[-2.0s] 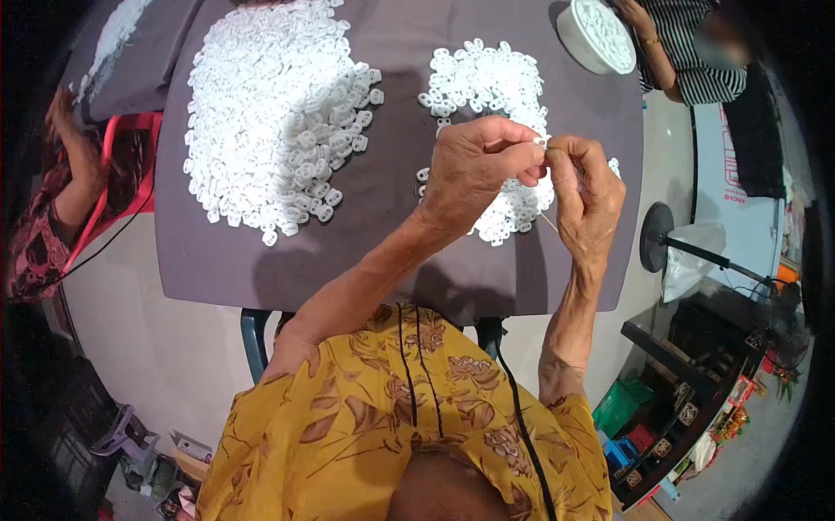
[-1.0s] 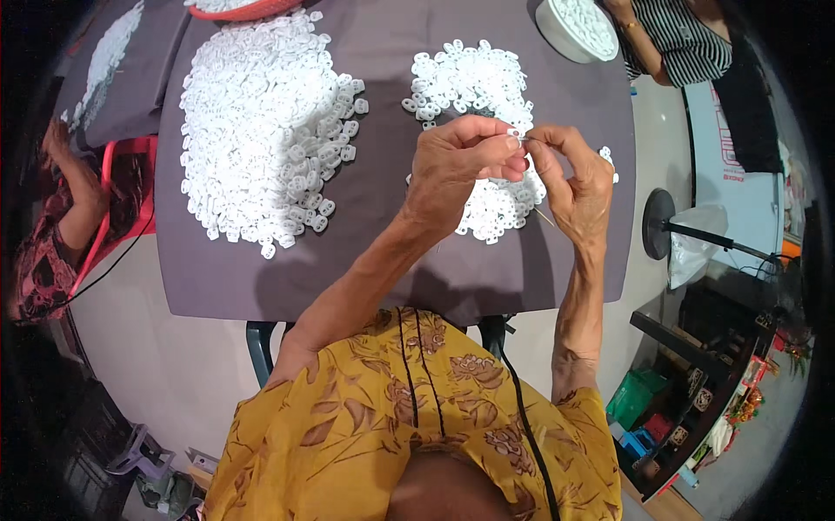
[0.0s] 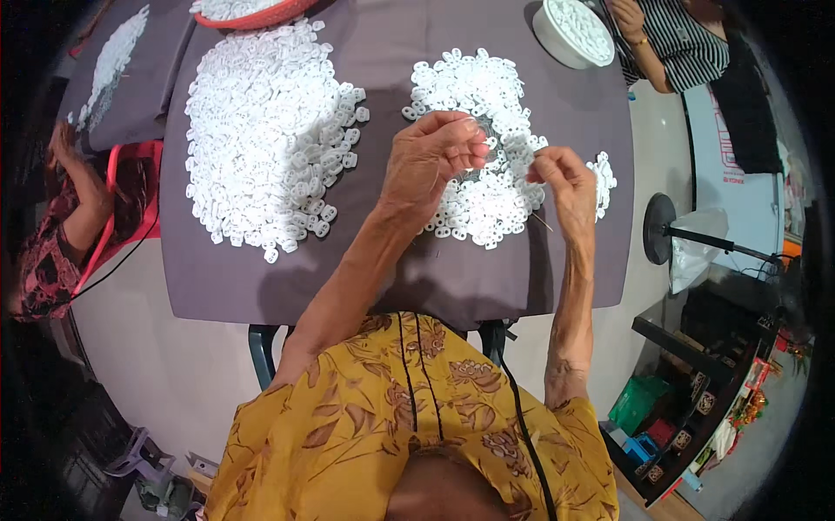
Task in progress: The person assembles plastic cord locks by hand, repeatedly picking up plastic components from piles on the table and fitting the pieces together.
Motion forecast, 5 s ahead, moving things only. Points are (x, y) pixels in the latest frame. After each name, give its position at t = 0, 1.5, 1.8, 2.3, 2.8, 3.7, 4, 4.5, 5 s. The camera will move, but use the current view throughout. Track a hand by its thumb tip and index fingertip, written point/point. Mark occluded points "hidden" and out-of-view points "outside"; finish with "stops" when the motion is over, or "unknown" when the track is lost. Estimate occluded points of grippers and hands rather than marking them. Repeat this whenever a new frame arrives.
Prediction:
small white plastic cord lock insert: hidden (453, 118) (460, 122) (482, 134) (493, 140) stops
white plastic cord lock housing: hidden hidden (489, 144) (517, 146) (515, 147) (516, 140) (529, 139) (520, 137) (514, 135)
left hand: (468, 122)/(472, 121) (456, 121)/(460, 117) (464, 127)/(469, 121) (489, 140)/(492, 135) (501, 151)/(502, 142) (500, 143)/(503, 135) (503, 148)/(507, 136) stops
right hand: (543, 158)/(537, 158) (490, 152)/(493, 147) (494, 152)/(496, 147) (528, 153)/(522, 137) (519, 159)/(519, 144) (514, 154)/(520, 133) (536, 147)/(536, 128) (528, 143)/(527, 125) (523, 143)/(522, 126)

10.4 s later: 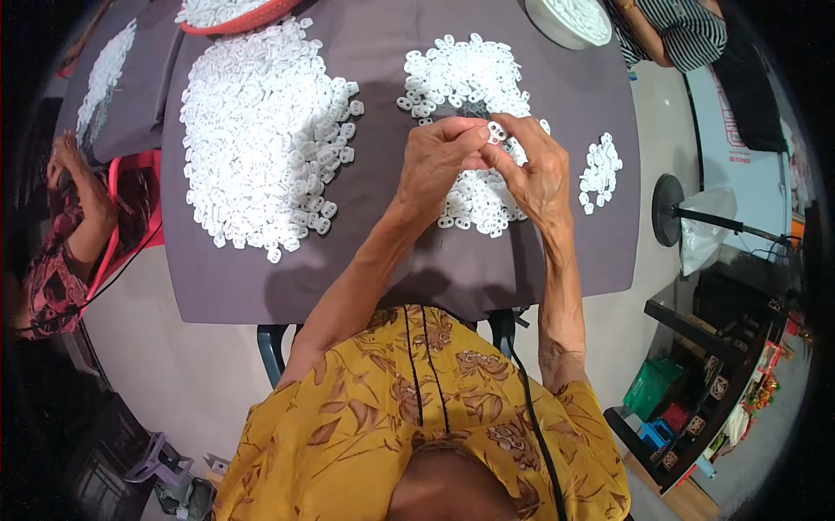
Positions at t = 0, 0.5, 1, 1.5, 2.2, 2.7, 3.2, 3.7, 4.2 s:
white plastic cord lock housing: (496, 132) (490, 137) (493, 138) (493, 139) (496, 141) (493, 141) (494, 149) (496, 150) (319, 103)
left hand: (483, 129)/(492, 132) (482, 122)/(487, 134) (483, 126)/(489, 137) (483, 126)/(490, 133) (486, 128)/(492, 138) (486, 129)/(493, 141) (484, 136)/(491, 145) (486, 138)/(493, 147) (312, 110)/(320, 107)
right hand: (489, 148)/(500, 119) (486, 151)/(492, 123) (487, 149)/(491, 120) (485, 149)/(496, 121) (487, 151)/(499, 129) (488, 153)/(498, 134) (486, 157)/(505, 152) (487, 159)/(501, 147) (499, 130)/(499, 121)

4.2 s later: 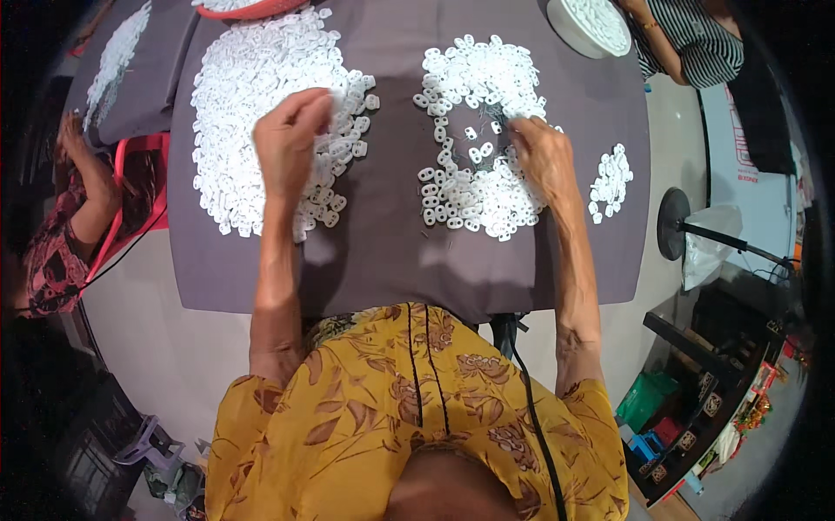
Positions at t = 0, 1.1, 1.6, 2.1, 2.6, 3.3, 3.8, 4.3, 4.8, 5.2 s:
small white plastic cord lock insert: hidden (493, 150) (482, 140) (492, 133) (522, 136) (519, 140) (521, 141) (528, 148) (525, 164) (523, 147)
left hand: (328, 101)/(336, 99) (490, 156)/(492, 156) (474, 136)/(480, 140) (494, 138)/(497, 140) (522, 143)/(527, 147) (522, 150)/(526, 152) (522, 149)/(527, 151) (524, 152)/(526, 166) (515, 153)/(519, 173) (509, 134)/(519, 154)
right hand: (514, 134)/(514, 126) (505, 153)/(505, 158) (498, 126)/(504, 127) (508, 152)/(514, 148) (549, 139)/(543, 135) (539, 143)/(539, 142) (539, 145)/(539, 144) (547, 147)/(532, 137) (532, 164)/(525, 156) (532, 148)/(530, 145)

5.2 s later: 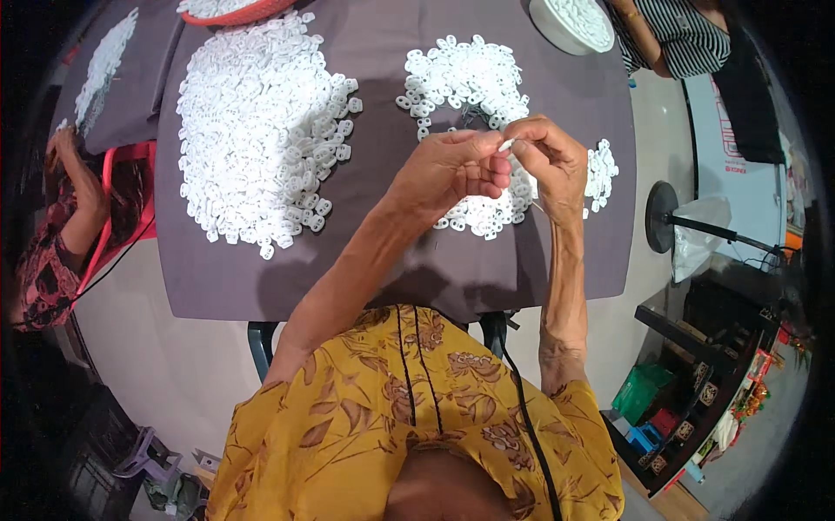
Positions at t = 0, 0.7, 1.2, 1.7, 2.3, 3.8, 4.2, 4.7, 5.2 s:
small white plastic cord lock insert: (506, 145) (503, 148) (499, 143) (499, 145) (489, 133) (450, 108) (441, 102) (475, 123) (489, 126)
left hand: (492, 133)/(502, 152) (495, 140)/(501, 143) (493, 141)/(497, 141) (496, 146)/(500, 147) (481, 130)/(485, 131) (447, 109)/(449, 110) (436, 103)/(442, 102) (475, 124)/(478, 123) (488, 128)/(496, 126)
right hand: (515, 146)/(513, 143) (516, 141)/(513, 134) (515, 142)/(512, 140) (515, 144)/(514, 147) (516, 135)/(510, 127) (494, 130)/(491, 126) (481, 148)/(474, 141) (508, 135)/(504, 115) (528, 133)/(515, 110)

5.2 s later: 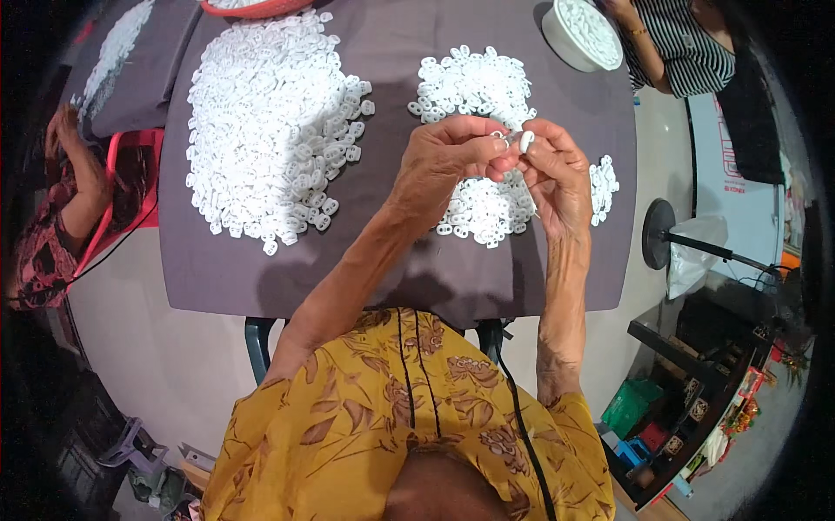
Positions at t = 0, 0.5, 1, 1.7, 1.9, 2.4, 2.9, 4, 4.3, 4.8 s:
white plastic cord lock housing: (526, 141) (527, 133) (523, 144) (531, 134) (528, 134) (523, 138) (514, 143) (505, 152) (506, 152) (502, 158)
left hand: (498, 139)/(505, 138) (505, 142)/(510, 139) (507, 147)/(511, 146) (516, 152)/(519, 147) (514, 152)/(516, 146) (508, 150)/(511, 141) (507, 157)/(508, 142) (497, 141)/(501, 151) (496, 142)/(500, 153) (497, 147)/(498, 160)
right hand: (535, 145)/(524, 123) (534, 137)/(533, 123) (534, 152)/(536, 141) (545, 139)/(544, 126) (542, 142)/(541, 128) (533, 148)/(536, 132) (526, 151)/(527, 137) (497, 162)/(510, 141) (494, 164)/(507, 141) (492, 169)/(506, 146)

